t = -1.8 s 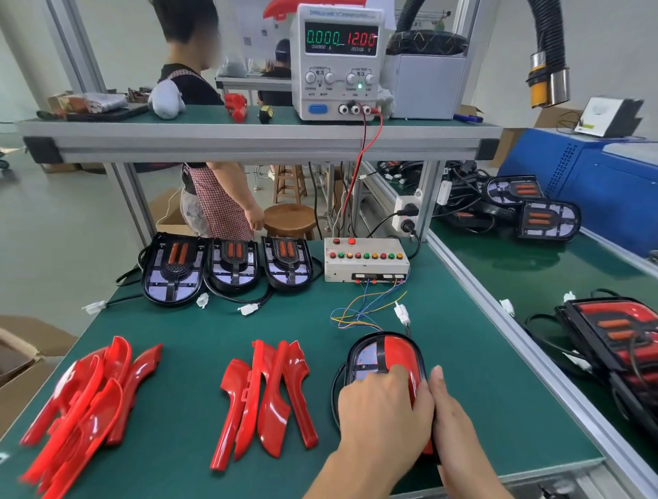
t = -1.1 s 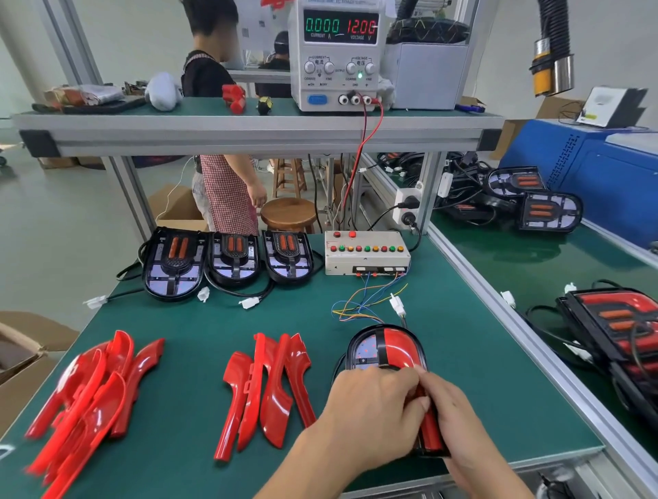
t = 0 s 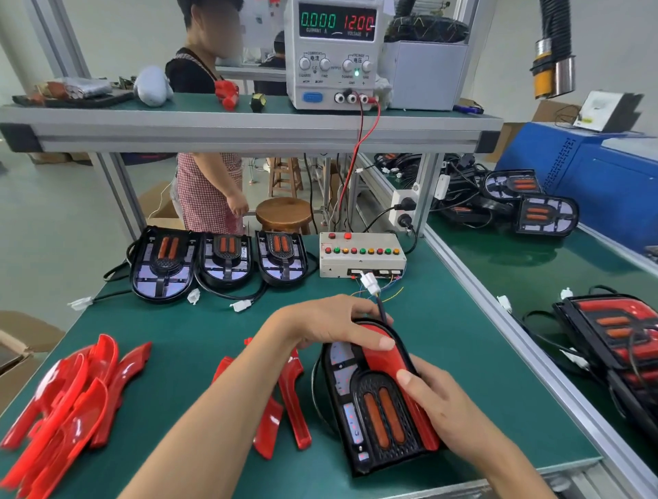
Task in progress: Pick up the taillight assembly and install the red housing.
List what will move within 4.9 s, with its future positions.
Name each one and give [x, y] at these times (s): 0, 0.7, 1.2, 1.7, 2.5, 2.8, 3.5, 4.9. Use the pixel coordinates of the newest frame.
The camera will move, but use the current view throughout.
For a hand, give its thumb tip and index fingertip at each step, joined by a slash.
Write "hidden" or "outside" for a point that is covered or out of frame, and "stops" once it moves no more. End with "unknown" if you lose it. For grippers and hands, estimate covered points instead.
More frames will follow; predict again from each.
black taillight assembly with cable: [378, 399] [382, 373] [389, 385] [386, 392] [388, 394] stops
curved red plastic housing: [401, 372] [396, 344] [384, 351] [380, 359] [382, 361] [382, 361] [381, 362] [381, 356]
left hand: [393, 345]/[392, 327] [372, 335]/[362, 318] [370, 359]/[352, 335] [368, 369]/[349, 346] [375, 372]/[353, 347] [364, 364]/[357, 344] [359, 368]/[351, 345] [365, 363]/[355, 338]
right hand: [397, 366]/[376, 362] [442, 355]/[414, 371] [440, 350]/[417, 350] [430, 353]/[414, 344] [428, 355]/[414, 350] [422, 356]/[413, 350] [421, 357]/[415, 349] [357, 359]/[361, 345]

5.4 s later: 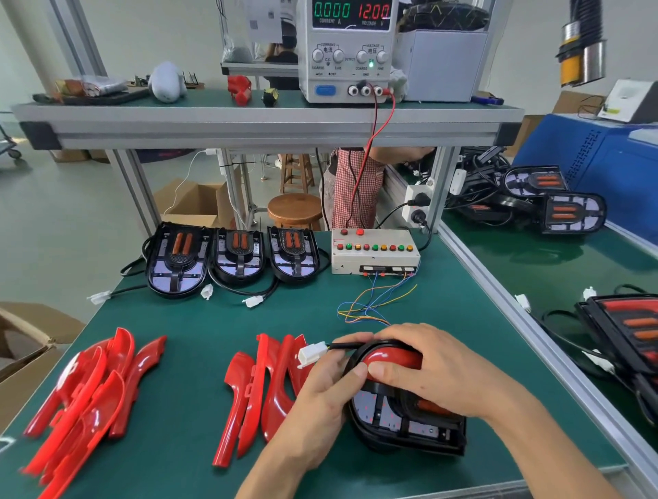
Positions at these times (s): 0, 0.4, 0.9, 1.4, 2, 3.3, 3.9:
black taillight assembly with cable: [404, 401] [408, 400] [421, 408] [425, 421] [423, 425] [421, 421] [398, 384]
curved red plastic housing: [401, 357] [406, 357] [432, 373] [433, 391] [433, 391] [433, 398] [409, 346]
left hand: [365, 366]/[369, 340] [368, 359]/[371, 338] [375, 338]/[386, 346] [388, 357]/[402, 355] [392, 365]/[395, 354] [396, 366]/[394, 347] [369, 326]/[376, 321]
right hand: [373, 366]/[369, 347] [375, 365]/[370, 342] [397, 353]/[390, 360] [388, 356]/[371, 351] [387, 370]/[376, 356] [404, 372]/[384, 348] [440, 364]/[416, 372]

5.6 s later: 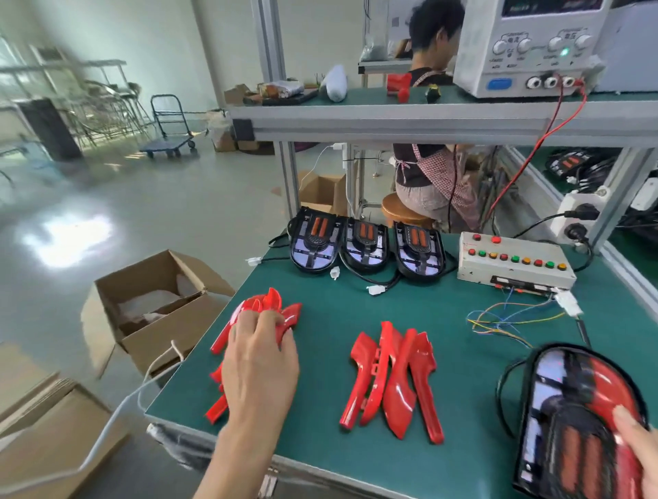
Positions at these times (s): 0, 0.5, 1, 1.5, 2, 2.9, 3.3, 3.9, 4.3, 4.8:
black taillight assembly with cable: hidden hidden [575, 437] [580, 439] [592, 443] [586, 441] [578, 436] [581, 433] stops
curved red plastic housing: hidden hidden [616, 424] [617, 416] [623, 432] [628, 432] [620, 427] [629, 431] stops
curved red plastic housing: hidden [255, 346] [309, 328] [576, 385] [580, 388] [571, 400] [554, 400] stops
left hand: [286, 334]/[282, 329] [258, 395]/[257, 376] [300, 345]/[296, 331] [583, 385]/[575, 374] [586, 372]/[563, 351] [580, 401]/[527, 357] [571, 395]/[550, 398] [570, 387]/[547, 389] [567, 447]/[548, 422] [554, 458]/[541, 427]

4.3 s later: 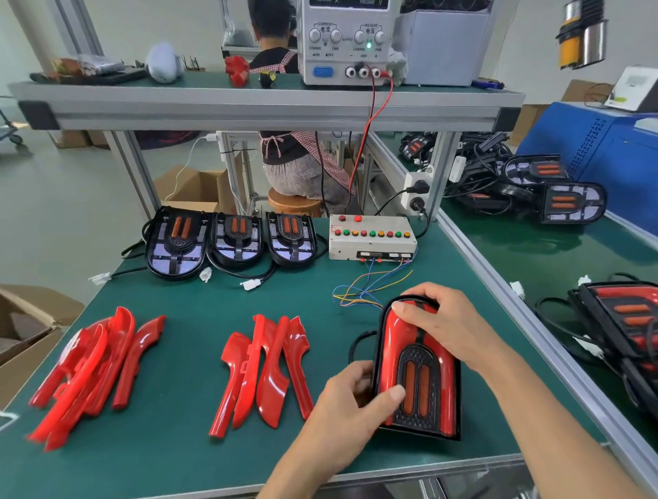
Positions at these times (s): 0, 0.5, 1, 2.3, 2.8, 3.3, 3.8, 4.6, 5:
curved red plastic housing: [446, 357] [443, 357] [444, 359] [449, 363] [449, 365] [451, 363] [447, 367] [449, 373] [448, 373]
left hand: [401, 387]/[393, 369] [395, 399]/[388, 376] [393, 401]/[388, 375] [395, 394]/[394, 376] [395, 394]/[394, 376] [393, 392]/[393, 373] [406, 331]/[398, 351] [399, 365]/[400, 349] [393, 376]/[393, 365]
right hand: [394, 306]/[397, 303] [391, 311]/[394, 302] [388, 315]/[394, 305] [393, 313]/[397, 319] [396, 312]/[396, 321] [405, 307]/[400, 322] [396, 314]/[394, 328] [398, 345]/[394, 324] [398, 342]/[398, 329]

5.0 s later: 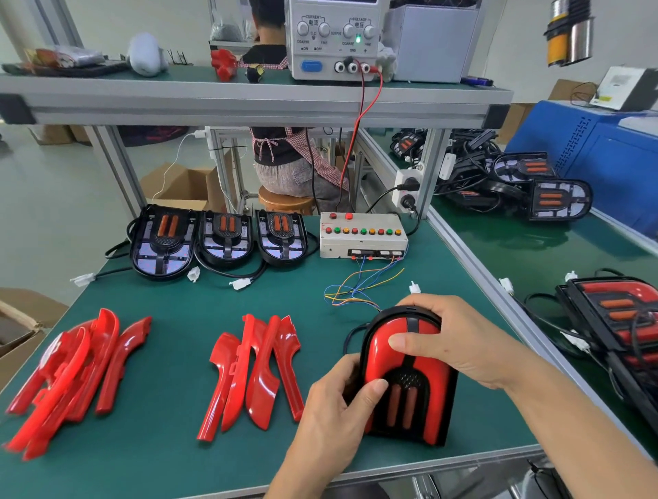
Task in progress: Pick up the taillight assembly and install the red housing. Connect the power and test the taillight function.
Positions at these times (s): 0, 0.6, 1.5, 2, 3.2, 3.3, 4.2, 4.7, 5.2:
black taillight assembly with cable: [408, 378] [415, 367] [398, 358] [425, 375] [484, 366] [482, 365] [465, 361] stops
curved red plastic housing: [439, 370] [451, 354] [424, 343] [449, 360] hidden hidden [489, 347] stops
curved red plastic housing: [378, 358] [385, 345] [364, 344] [394, 358] [455, 349] [453, 349] [436, 346] stops
white test connector with colored wires: hidden hidden hidden [386, 315] [386, 315] [386, 315] [385, 311] [384, 287] [384, 286]
left hand: [385, 375]/[384, 364] [378, 390]/[383, 388] [367, 382]/[372, 391] [392, 399]/[393, 410] [471, 394]/[450, 405] [470, 392]/[449, 404] [387, 302]/[380, 301] [383, 282]/[382, 284] [381, 280]/[382, 282]
right hand: [389, 340]/[390, 328] [406, 310]/[395, 307] [473, 337]/[463, 325] [420, 309]/[439, 317] [399, 280]/[402, 281] [397, 279]/[398, 280] [405, 298]/[405, 295] [396, 300]/[397, 294] [395, 299]/[396, 294]

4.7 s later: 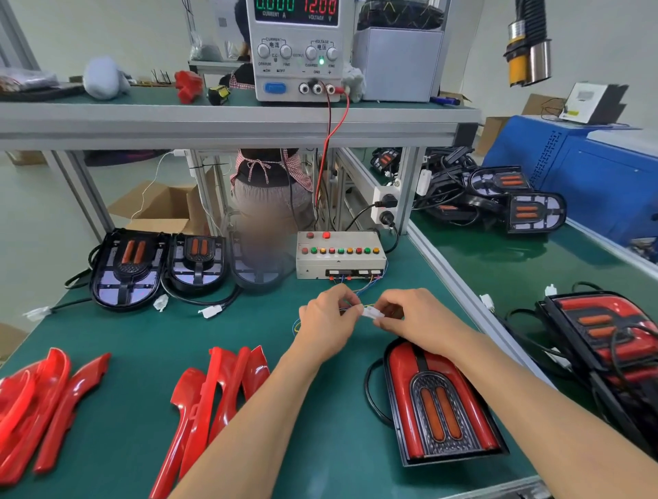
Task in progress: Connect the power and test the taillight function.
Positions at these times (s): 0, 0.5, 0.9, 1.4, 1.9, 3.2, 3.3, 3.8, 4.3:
black taillight assembly with cable: [439, 399] [439, 399] [439, 399] [439, 399] [439, 399] [439, 399] [431, 409] [427, 391] [430, 388]
curved red plastic housing: [466, 383] [466, 383] [466, 383] [466, 383] [466, 383] [466, 383] [454, 389] [456, 377] [458, 374]
curved red plastic housing: [404, 388] [404, 388] [404, 388] [404, 388] [404, 388] [404, 388] [394, 396] [398, 373] [404, 366]
left hand: [359, 306]/[358, 309] [356, 304]/[357, 307] [357, 318]/[360, 309] [354, 323]/[355, 310] [363, 320]/[356, 312] [352, 303]/[325, 326] [347, 294]/[326, 317] [328, 267]/[317, 249] [319, 267]/[311, 254]
right hand: [373, 325]/[374, 318] [372, 323]/[373, 317] [373, 324]/[373, 318] [371, 322]/[374, 319] [366, 323]/[371, 321] [457, 370]/[447, 402] [450, 377]/[436, 409] [461, 382]/[447, 410] [465, 383]/[449, 410]

